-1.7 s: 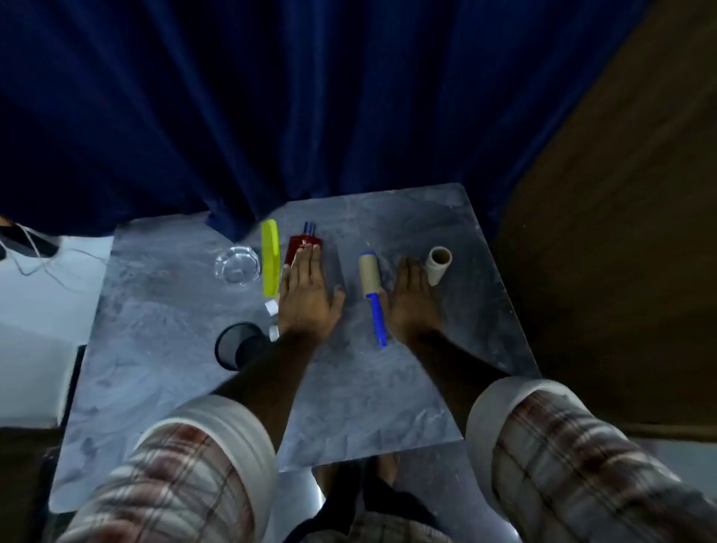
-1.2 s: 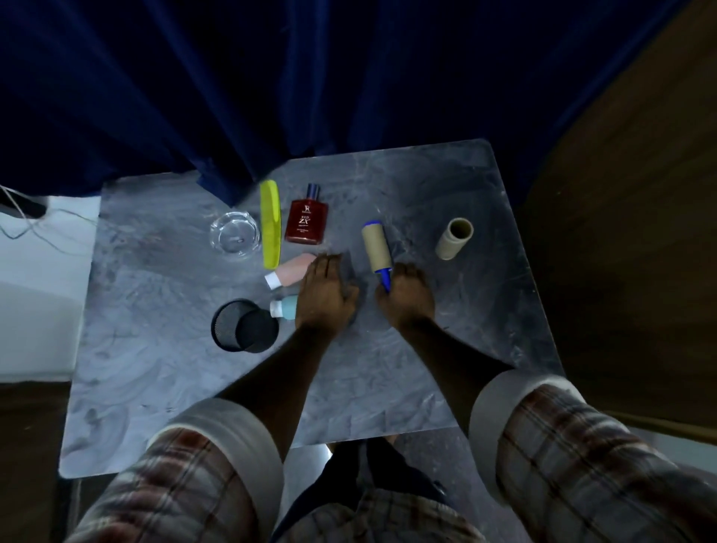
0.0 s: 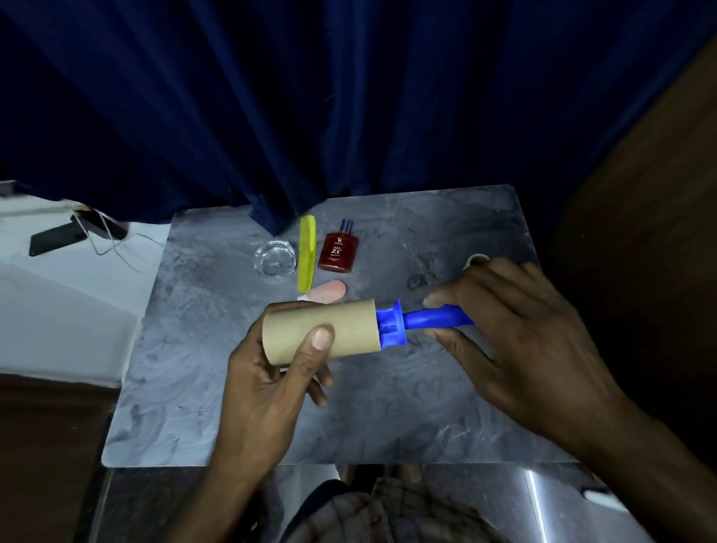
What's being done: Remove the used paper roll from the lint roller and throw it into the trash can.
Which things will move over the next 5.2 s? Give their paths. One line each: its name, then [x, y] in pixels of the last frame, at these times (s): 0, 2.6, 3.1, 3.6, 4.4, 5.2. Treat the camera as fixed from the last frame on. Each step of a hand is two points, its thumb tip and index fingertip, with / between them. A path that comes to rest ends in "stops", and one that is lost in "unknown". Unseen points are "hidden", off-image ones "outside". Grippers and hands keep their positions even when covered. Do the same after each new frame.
blue lint roller handle: [412, 320] hidden hidden outside outside [85, 414]
brown cardboard roll: [322, 333] hidden hidden outside outside hidden

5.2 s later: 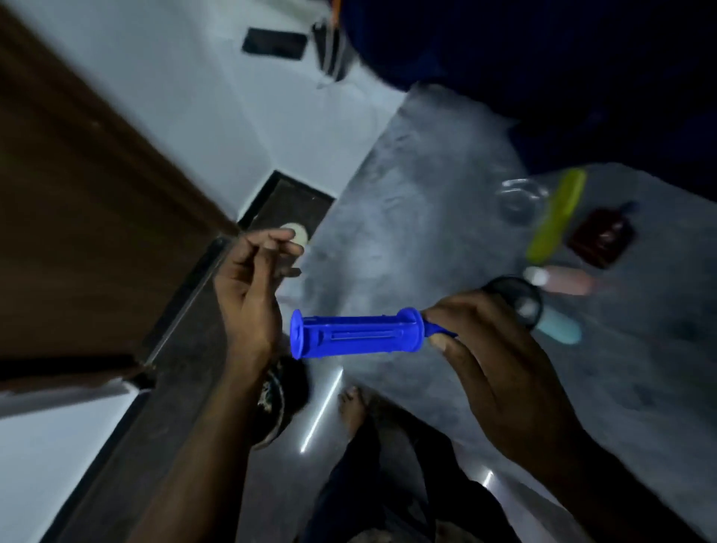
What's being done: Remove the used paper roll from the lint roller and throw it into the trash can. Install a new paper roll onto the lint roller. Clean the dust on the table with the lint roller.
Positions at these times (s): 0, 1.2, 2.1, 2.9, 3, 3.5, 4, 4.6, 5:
blue lint roller handle: [411, 330] outside outside hidden hidden outside [683, 338] [668, 337] [661, 348]
cream paper roll with white stripe: hidden outside hidden hidden hidden outside [695, 299] [682, 300] [677, 313]
left hand: [270, 245]/[291, 241] outside unknown
right hand: [439, 332]/[419, 326] outside unknown

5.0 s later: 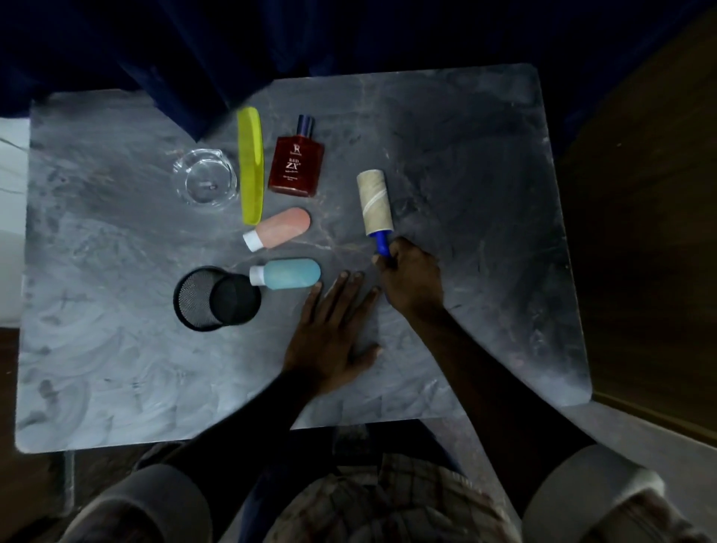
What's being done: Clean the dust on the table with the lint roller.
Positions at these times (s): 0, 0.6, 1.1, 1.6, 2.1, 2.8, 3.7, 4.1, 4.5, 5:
blue lint roller handle: [382, 240] [479, 236] [540, 250] [448, 237] [368, 250] [519, 241] [398, 235] [364, 245] [405, 227] [521, 234]
cream paper roll with white stripe: [375, 202] [482, 198] [550, 213] [444, 197] [353, 213] [528, 204] [388, 196] [343, 212] [395, 189] [532, 197]
right hand: [377, 253]/[390, 256] [469, 247]/[476, 254] [528, 264]/[542, 263] [444, 251]/[454, 255] [366, 264]/[378, 262] [506, 254]/[515, 256] [398, 249]/[407, 250] [368, 259]/[377, 254] [403, 242]/[413, 247] [506, 250]/[517, 249]

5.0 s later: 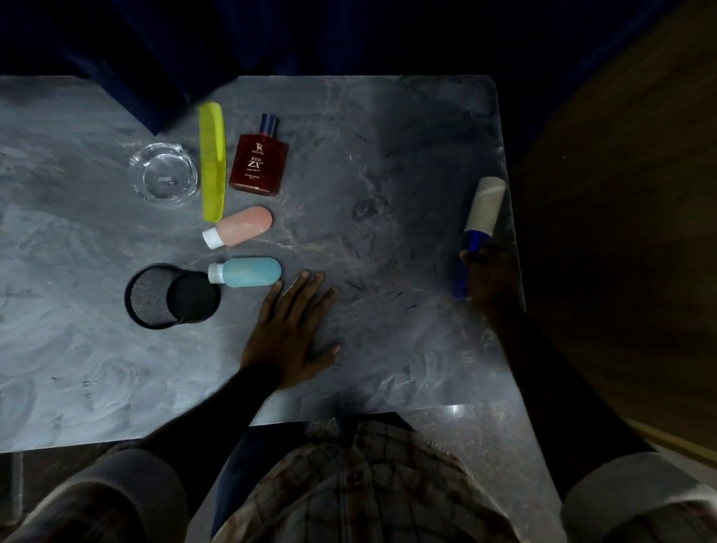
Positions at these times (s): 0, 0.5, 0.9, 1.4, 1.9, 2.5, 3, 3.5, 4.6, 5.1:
blue lint roller handle: [475, 240] [468, 238] [385, 228] [323, 246] [380, 225] [499, 243] [444, 222] [344, 223] [432, 238] [489, 273]
cream paper roll with white stripe: [485, 206] [477, 203] [378, 191] [300, 214] [373, 188] [511, 210] [451, 187] [329, 187] [444, 203] [512, 246]
right hand: [461, 254]/[472, 254] [457, 254]/[463, 260] [379, 244]/[387, 251] [325, 261]/[335, 258] [375, 241]/[386, 246] [483, 252]/[495, 258] [435, 237]/[443, 241] [342, 238]/[352, 236] [416, 249]/[426, 251] [469, 281]/[479, 283]

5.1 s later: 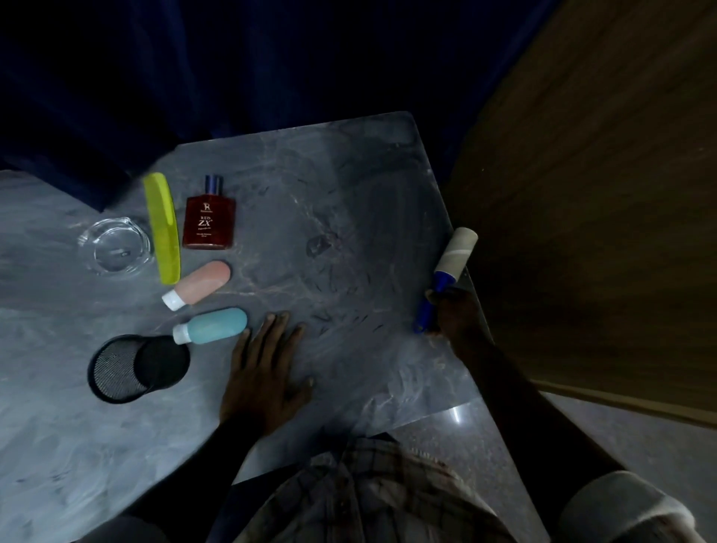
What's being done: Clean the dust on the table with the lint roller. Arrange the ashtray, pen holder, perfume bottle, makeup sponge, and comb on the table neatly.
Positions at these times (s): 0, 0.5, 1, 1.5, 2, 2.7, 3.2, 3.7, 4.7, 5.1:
blue lint roller handle: [443, 282] [419, 274] [308, 277] [281, 290] [348, 258] [436, 272] [383, 256] [311, 262] [304, 263] [304, 263]
cream paper roll with white stripe: [456, 254] [426, 243] [294, 244] [254, 262] [340, 225] [447, 243] [384, 222] [300, 227] [294, 228] [294, 228]
left hand: [308, 375]/[293, 323] [308, 373]/[294, 323] [307, 376]/[292, 324] [308, 376]/[289, 321] [307, 375]/[293, 323] [309, 375]/[294, 324] [307, 378]/[293, 324] [305, 376]/[290, 324] [308, 374]/[295, 325] [295, 391]/[286, 346]
right hand: [426, 293]/[436, 293] [406, 292]/[415, 292] [307, 297]/[317, 298] [284, 306]/[297, 302] [339, 277]/[351, 279] [419, 284]/[430, 286] [371, 272]/[380, 271] [307, 283]/[320, 286] [299, 282]/[330, 278] [309, 285]/[334, 292]

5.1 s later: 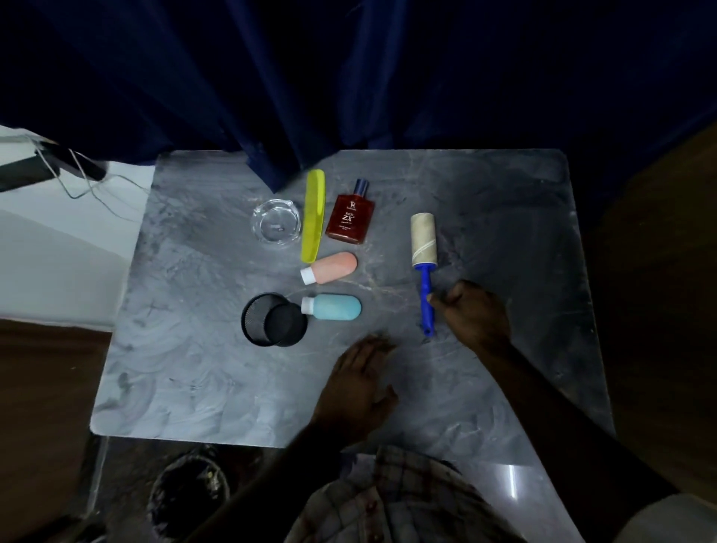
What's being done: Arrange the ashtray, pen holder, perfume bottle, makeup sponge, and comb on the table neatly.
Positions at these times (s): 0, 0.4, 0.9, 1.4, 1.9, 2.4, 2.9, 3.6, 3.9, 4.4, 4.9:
clear glass ashtray: [277, 222] [277, 222] [273, 220] [216, 219] [195, 195] stops
black mesh pen holder: [273, 320] [273, 320] [273, 320] [273, 320] [273, 320] [273, 320] [271, 323] [164, 240] stops
left hand: [392, 387]/[392, 344] [338, 344]/[344, 320] [259, 224]/[249, 221] [199, 227]/[192, 224] [183, 200]/[174, 202] [166, 203]/[164, 207] [266, 349]/[258, 286] [180, 251]/[154, 231] [183, 258]/[146, 235] [277, 249]/[279, 230] [336, 217]/[338, 208]
right hand: [428, 295]/[447, 308] [376, 294]/[388, 299] [293, 218]/[306, 222] [235, 216]/[246, 219] [207, 190]/[220, 186] [208, 175]/[228, 188] [282, 320]/[282, 304] [182, 230]/[181, 222] [177, 233]/[178, 225] [350, 216]/[366, 213] [343, 224]/[364, 221]

